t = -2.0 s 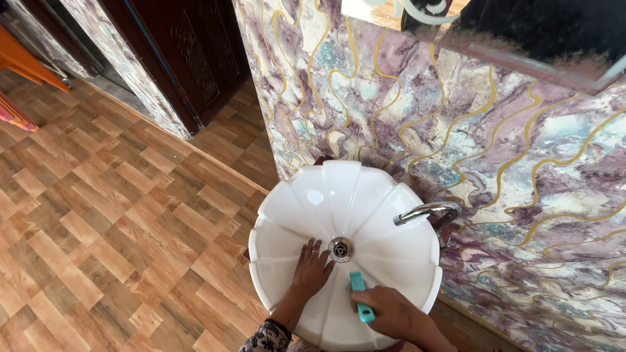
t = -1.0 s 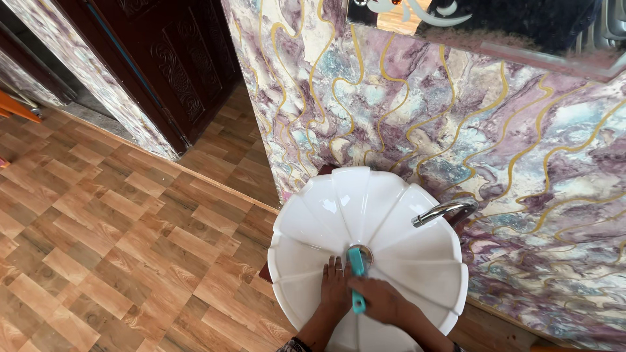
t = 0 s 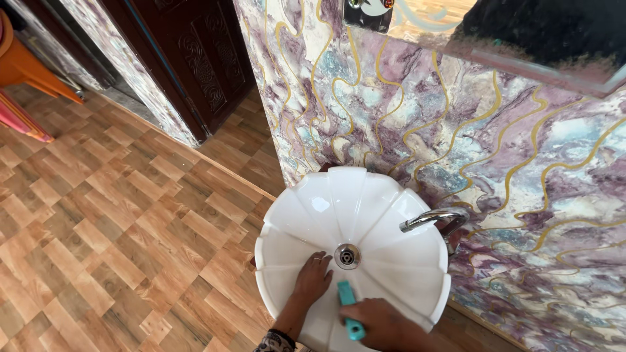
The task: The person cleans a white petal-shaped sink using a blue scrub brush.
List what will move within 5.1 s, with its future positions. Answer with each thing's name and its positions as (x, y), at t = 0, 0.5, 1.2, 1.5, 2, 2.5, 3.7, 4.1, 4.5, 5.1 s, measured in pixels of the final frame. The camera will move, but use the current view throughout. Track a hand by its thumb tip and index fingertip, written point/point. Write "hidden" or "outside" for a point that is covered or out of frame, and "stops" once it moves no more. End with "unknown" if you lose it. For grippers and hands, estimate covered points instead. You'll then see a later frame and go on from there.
turquoise scrub brush: (350, 309) (357, 301) (364, 298) (370, 293) (370, 285) (361, 292) (373, 314) (379, 316) (378, 318) (360, 284)
left hand: (330, 272)/(329, 257) (328, 271)/(325, 258) (332, 282)/(329, 268) (330, 280)/(328, 267) (329, 279)/(327, 267) (330, 278)/(328, 266) (324, 277)/(322, 263) (330, 280)/(329, 266) (334, 278)/(332, 265) (347, 295)/(348, 264)
right hand: (358, 329)/(349, 321) (373, 324)/(359, 313) (375, 334)/(364, 315) (380, 324)/(369, 307) (379, 311)/(368, 300) (370, 330)/(359, 308) (391, 325)/(376, 321) (390, 335)/(380, 327) (392, 345)/(378, 331) (379, 311)/(356, 289)

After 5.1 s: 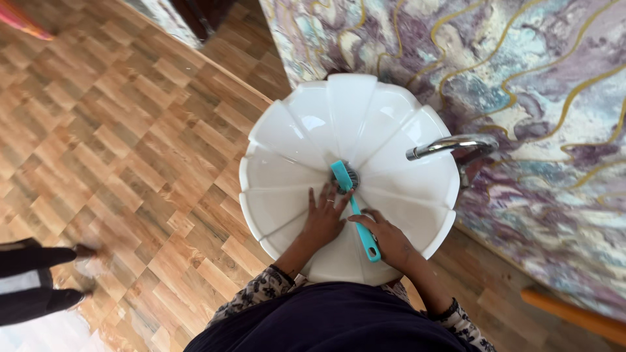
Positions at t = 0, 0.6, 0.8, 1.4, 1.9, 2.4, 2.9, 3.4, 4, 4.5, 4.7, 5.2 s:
turquoise scrub brush: (356, 210) (366, 200) (374, 181) (350, 153) (394, 140) (429, 150) (434, 172) (432, 156) (412, 199) (422, 188) (429, 186) (376, 197)
left hand: (344, 219)/(349, 187) (321, 150)/(318, 130) (315, 146)/(309, 124) (314, 139)/(306, 114) (312, 135)/(304, 111) (312, 134)/(301, 110) (309, 135)/(300, 112) (307, 134)/(299, 111) (307, 137)/(300, 115) (301, 135)/(299, 114) (291, 133)/(295, 114) (288, 135)/(296, 114)
right hand: (373, 239)/(351, 215) (365, 212)/(368, 203) (366, 195)/(369, 184) (353, 173)/(356, 166) (395, 162)/(401, 159) (411, 163)/(417, 164) (418, 199)/(422, 195) (419, 185)/(429, 184) (418, 214)/(424, 222) (428, 215)/(437, 213) (421, 210)/(428, 208) (373, 213)/(377, 218)

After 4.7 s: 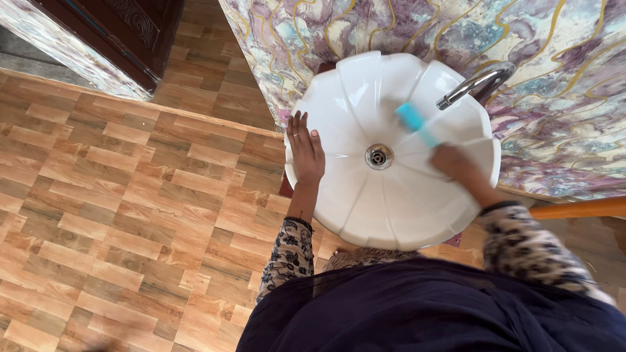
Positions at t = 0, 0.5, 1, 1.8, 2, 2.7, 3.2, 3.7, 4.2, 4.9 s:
turquoise scrub brush: (430, 140) (391, 167) (376, 181) (399, 176) (404, 220) (399, 191) (381, 192) (378, 183) (390, 170) (432, 150)
left hand: (314, 131)/(306, 114) (315, 133)/(309, 113) (323, 133)/(317, 114) (333, 135)/(328, 119) (334, 135)/(329, 119) (340, 139)/(335, 124) (379, 211)/(373, 178) (384, 188)/(383, 182) (358, 173)/(354, 148) (359, 169)/(355, 147)
right hand: (432, 163)/(437, 159) (396, 183)/(399, 186) (390, 195)/(386, 194) (409, 188)/(413, 193) (417, 217)/(425, 226) (408, 199)/(417, 202) (394, 198)/(387, 186) (375, 206)/(378, 198) (380, 197)/(386, 192) (432, 188)/(425, 174)

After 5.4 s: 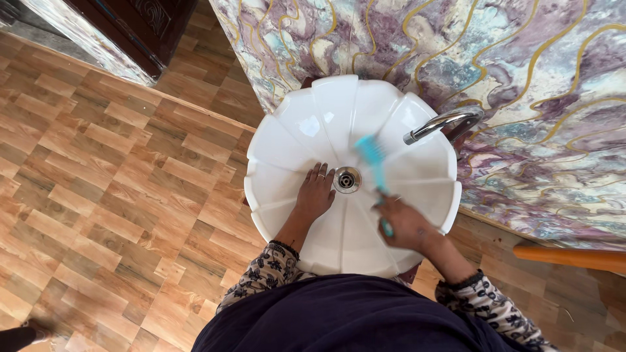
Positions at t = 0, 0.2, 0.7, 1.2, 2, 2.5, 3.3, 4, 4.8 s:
turquoise scrub brush: (379, 184) (395, 150) (362, 177) (369, 175) (396, 182) (401, 186) (421, 205) (372, 208) (346, 207)
left hand: (332, 192)/(331, 169) (332, 194)/(330, 171) (333, 196)/(331, 173) (334, 197)/(332, 175) (335, 198)/(333, 175) (334, 198)/(331, 175) (334, 196)/(326, 173) (331, 196)/(328, 177) (308, 177)/(308, 156)
right hand: (383, 224)/(376, 210) (387, 201)/(381, 185) (365, 212)/(361, 199) (371, 205)/(366, 190) (395, 219)/(390, 204) (394, 224)/(388, 208) (416, 235)/(414, 224) (366, 240)/(365, 229) (324, 236)/(333, 228)

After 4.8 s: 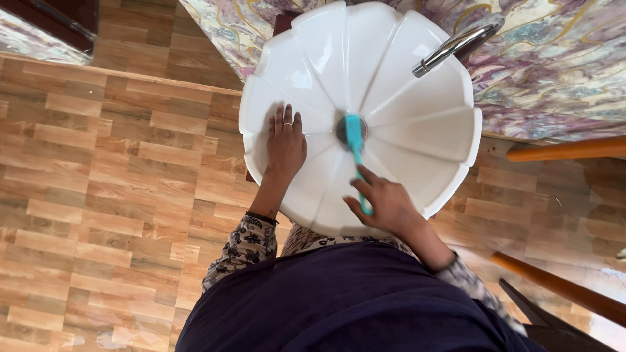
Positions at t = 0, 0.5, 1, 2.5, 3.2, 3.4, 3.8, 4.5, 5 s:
turquoise scrub brush: (359, 163) (329, 167) (298, 196) (342, 170) (320, 222) (324, 178) (312, 201) (297, 205) (241, 175)
left hand: (302, 136)/(296, 113) (295, 115)/(296, 105) (296, 111)/(298, 97) (332, 139)/(322, 126) (337, 148)/(331, 135) (337, 160)/(335, 140) (337, 155)/(335, 144) (315, 131)/(311, 121) (305, 110)/(314, 104)
right hand: (343, 200)/(350, 188) (301, 204)/(315, 193) (293, 227)/(302, 217) (318, 202)/(326, 190) (315, 241)/(325, 235) (307, 210)/(312, 202) (294, 221)/(302, 216) (299, 219)/(301, 211) (225, 205)/(235, 196)

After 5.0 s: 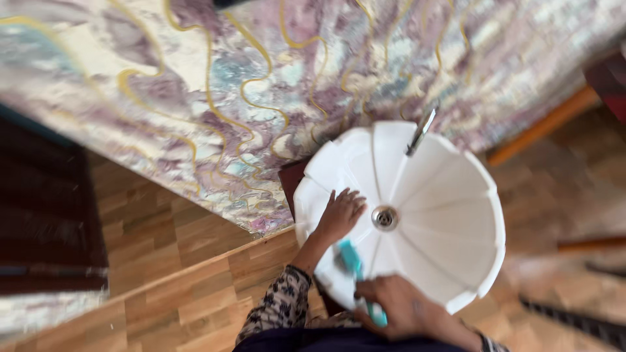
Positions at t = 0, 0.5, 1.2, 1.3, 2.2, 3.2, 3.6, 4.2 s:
turquoise scrub brush: (361, 281) (336, 263) (364, 226) (349, 243) (316, 206) (363, 217) (366, 222) (336, 233)
left hand: (362, 208)/(361, 201) (362, 213)/(363, 207) (358, 232)/(357, 215) (358, 217)/(355, 205) (363, 199)/(370, 193) (362, 219)/(370, 209) (357, 225)/(367, 213) (348, 225)/(361, 215)
right hand: (364, 313)/(365, 302) (330, 281)/(328, 273) (349, 244)/(353, 242) (353, 259)/(353, 243) (305, 218)/(309, 220) (334, 223)/(340, 226) (333, 229)/(340, 229) (316, 243)/(321, 244)

